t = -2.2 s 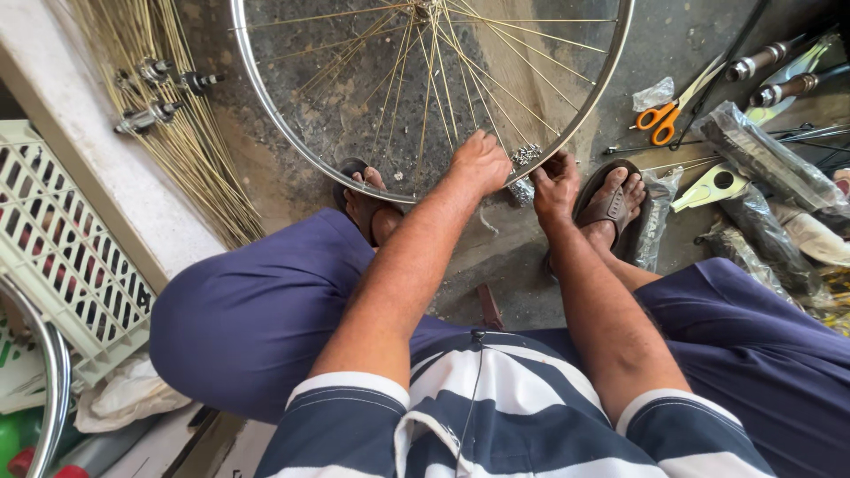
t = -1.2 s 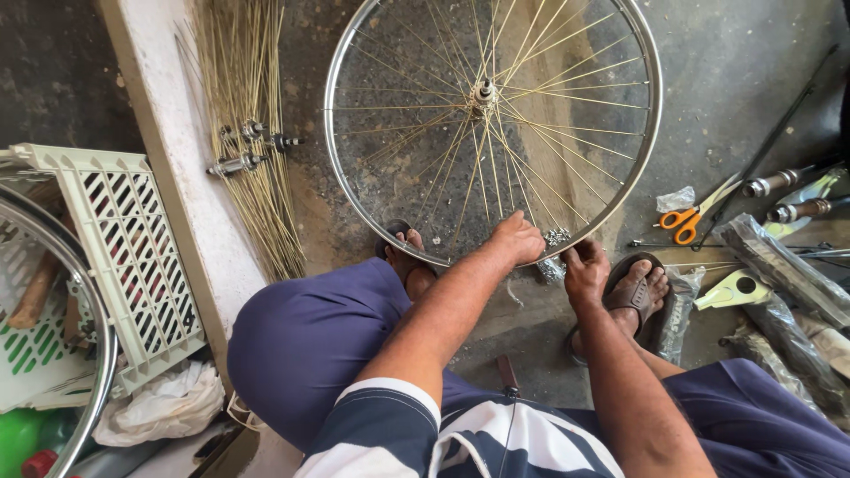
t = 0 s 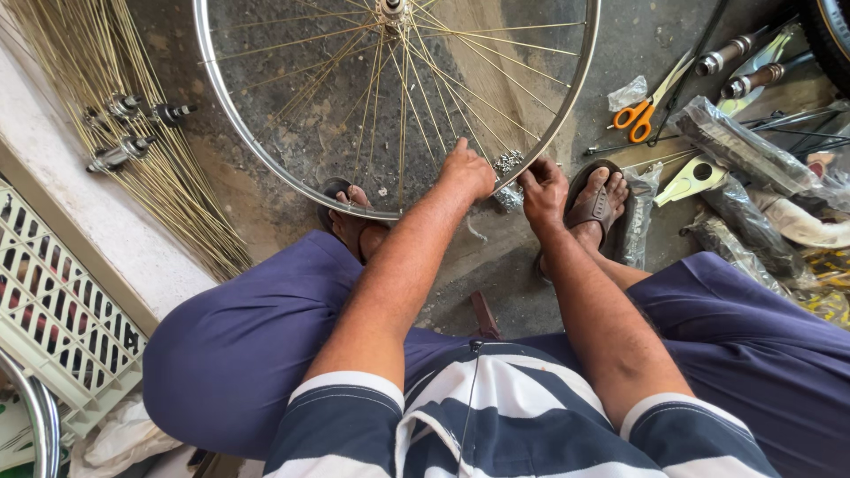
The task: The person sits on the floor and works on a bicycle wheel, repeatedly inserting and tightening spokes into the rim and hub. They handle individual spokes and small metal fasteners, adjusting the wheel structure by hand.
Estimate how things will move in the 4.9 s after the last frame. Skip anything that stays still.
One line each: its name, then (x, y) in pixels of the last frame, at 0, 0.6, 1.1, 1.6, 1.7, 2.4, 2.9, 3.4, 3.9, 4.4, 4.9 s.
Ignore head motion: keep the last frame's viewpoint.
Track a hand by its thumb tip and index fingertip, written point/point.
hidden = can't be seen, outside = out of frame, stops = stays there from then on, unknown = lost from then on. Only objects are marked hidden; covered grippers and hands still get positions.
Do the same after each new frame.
bicycle wheel with silver rim and brass-coloured spokes: (393, 16) (397, 30) (398, 31) (398, 34) (398, 33) (396, 36) (394, 29) (395, 23) (392, 10) stops
left hand: (487, 178)/(483, 177) (488, 175)/(487, 177) (482, 177)/(492, 178) (484, 175)/(481, 184) (484, 175)/(480, 185) (472, 182)/(473, 181) (479, 171)/(479, 169) (506, 149)/(509, 150) (514, 155)/(507, 166) (508, 160)/(503, 171) (509, 178)/(499, 182)

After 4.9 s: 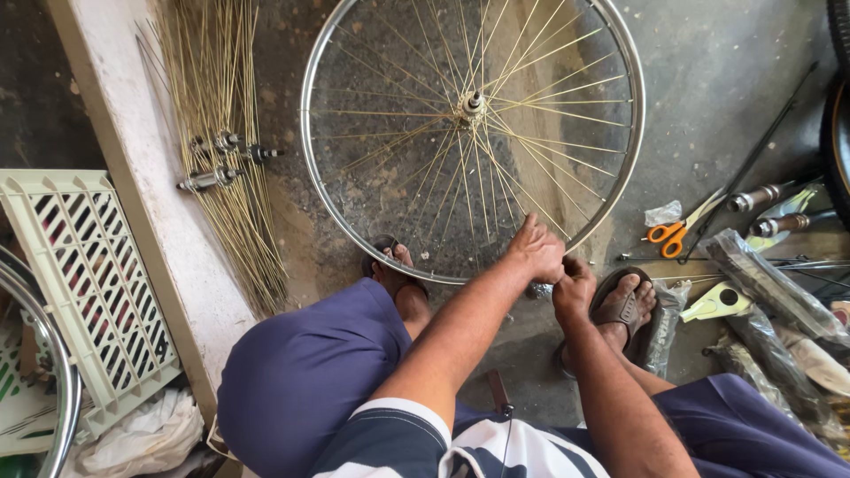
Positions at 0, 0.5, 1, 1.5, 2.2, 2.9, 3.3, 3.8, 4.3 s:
bicycle wheel with silver rim and brass-coloured spokes: (473, 109) (466, 116) (483, 123) (468, 147) (465, 135) (466, 128) (443, 126) (450, 137) (447, 136)
left hand: (546, 265)/(535, 267) (484, 267)/(480, 264) (498, 266)/(498, 249) (477, 296)/(471, 282) (427, 238)/(414, 225) (477, 209)/(459, 181) (437, 208)/(425, 180) (486, 192)/(464, 185) (471, 191)/(471, 194)
right hand: (554, 264)/(555, 258) (593, 268)/(599, 259) (601, 275)/(610, 270) (647, 280)/(657, 269) (563, 271)/(590, 262) (539, 269)/(546, 265) (535, 261)/(544, 245) (539, 271)/(537, 272) (535, 266)/(538, 261)

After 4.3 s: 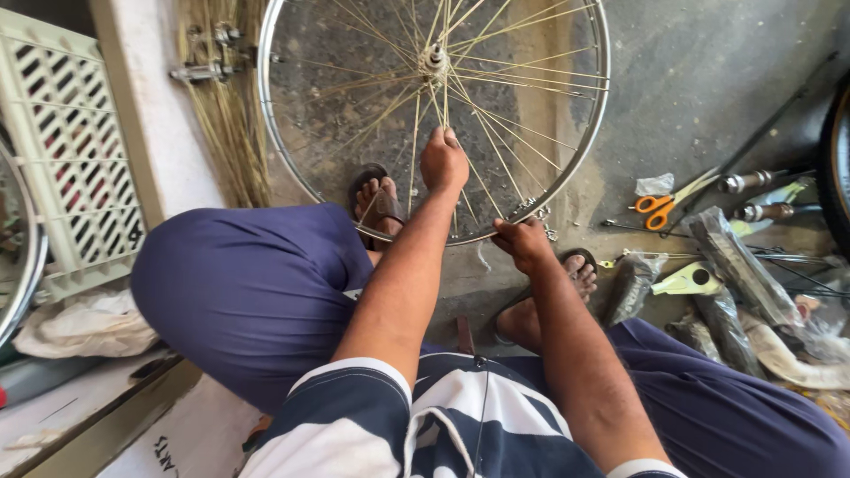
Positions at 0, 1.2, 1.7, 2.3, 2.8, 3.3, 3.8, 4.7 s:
bicycle wheel with silver rim and brass-coloured spokes: (434, 65) (470, 74) (459, 68) (464, 66) (470, 56) (470, 101) (472, 50) (472, 61)
left hand: (449, 130)/(449, 135) (419, 236)/(420, 235) (470, 160)/(460, 155) (458, 146)/(455, 147) (462, 151)/(459, 150) (439, 199)/(444, 198) (469, 150)/(470, 151) (481, 150)/(487, 143)
right hand: (499, 221)/(504, 217) (572, 214)/(540, 220) (516, 218)/(514, 222) (517, 219)/(514, 223) (519, 214)/(516, 219) (513, 213)/(513, 218) (542, 197)/(566, 202) (479, 182)/(479, 179)

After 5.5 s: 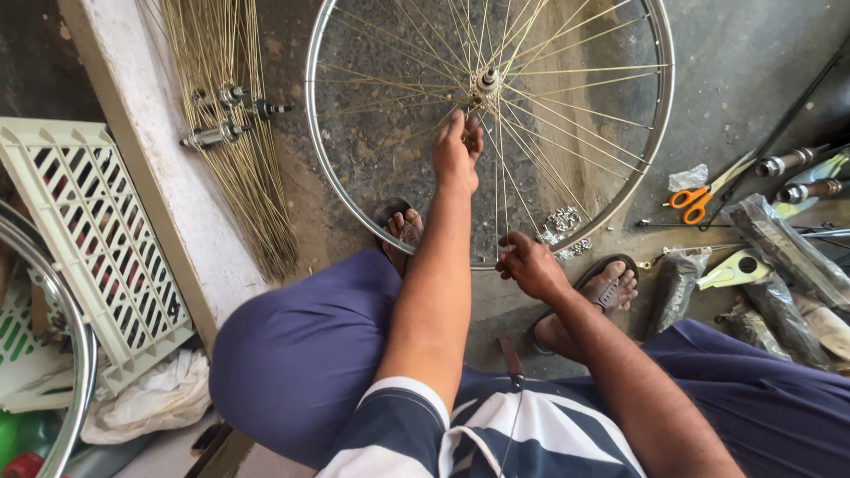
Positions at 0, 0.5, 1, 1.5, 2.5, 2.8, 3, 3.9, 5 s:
bicycle wheel with silver rim and brass-coloured spokes: (486, 88) (491, 90) (488, 88) (489, 87) (487, 96) (489, 96) (486, 92) (494, 176) (473, 155)
left hand: (457, 115)/(464, 113) (448, 98)/(452, 89) (433, 99)/(431, 101) (446, 90)/(446, 92) (454, 175)/(452, 185) (510, 203)/(504, 209) (496, 212)/(486, 210) (516, 216)/(491, 197) (518, 236)/(501, 218)
right hand: (504, 253)/(503, 245) (507, 256)/(506, 248) (507, 255)/(505, 246) (507, 255)/(505, 248) (504, 260)/(508, 229) (491, 269)/(499, 234) (500, 270)/(507, 243) (585, 236)/(594, 226) (602, 250)/(600, 241)

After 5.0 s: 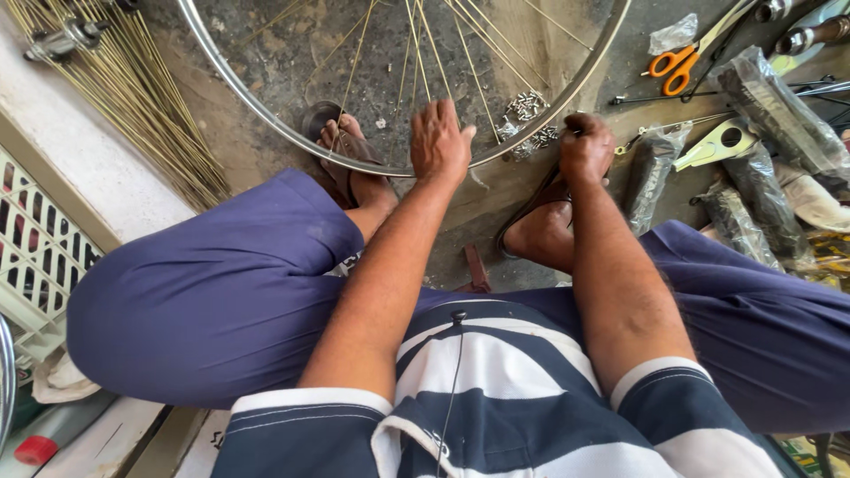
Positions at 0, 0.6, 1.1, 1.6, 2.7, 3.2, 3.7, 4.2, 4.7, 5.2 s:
bicycle wheel with silver rim and brass-coloured spokes: (405, 27) (413, 23) outside outside outside outside outside stops
left hand: (472, 127)/(449, 108) (487, 135)/(473, 127) (493, 134)/(477, 128) (496, 127)/(481, 122) (497, 134)/(476, 133) (487, 135)/(488, 135) (501, 148)/(493, 134) (498, 139)/(491, 138) stops
right hand: (573, 131)/(571, 120) (552, 139)/(558, 126) (542, 142)/(549, 135) (543, 148)/(542, 141) (495, 148)/(498, 142) (493, 154)/(493, 144) (493, 157)/(495, 148) (492, 158)/(497, 148) (493, 161)/(498, 149) (505, 160)/(502, 145)

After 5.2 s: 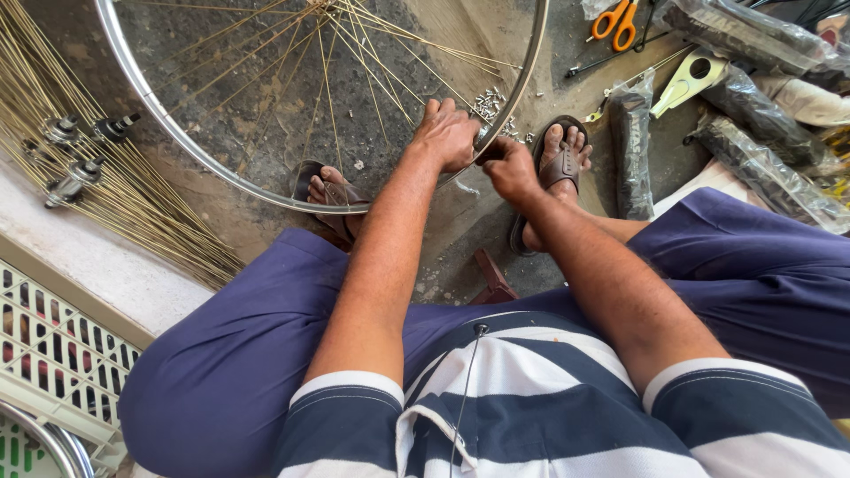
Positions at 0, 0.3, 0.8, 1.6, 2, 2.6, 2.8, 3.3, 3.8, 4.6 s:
bicycle wheel with silver rim and brass-coloured spokes: (323, 8) (323, 12) (330, 16) (345, 41) (334, 37) (340, 49) (338, 37) (338, 25) (336, 6) (334, 9)
left hand: (469, 147)/(466, 148) (472, 147)/(468, 144) (473, 152)/(469, 151) (441, 166)/(432, 163) (492, 121)/(479, 121) (494, 116)/(481, 116) (494, 118)/(483, 118) (499, 123)/(487, 109) (501, 127)/(473, 111) (495, 130)/(470, 116)
right hand: (486, 164)/(479, 150) (527, 133)/(524, 120) (515, 131)/(513, 124) (506, 130)/(498, 120) (524, 119)/(522, 114) (497, 142)/(512, 134) (497, 140)/(514, 131) (500, 140)/(502, 132) (498, 146)/(503, 138) (494, 147)/(497, 135)

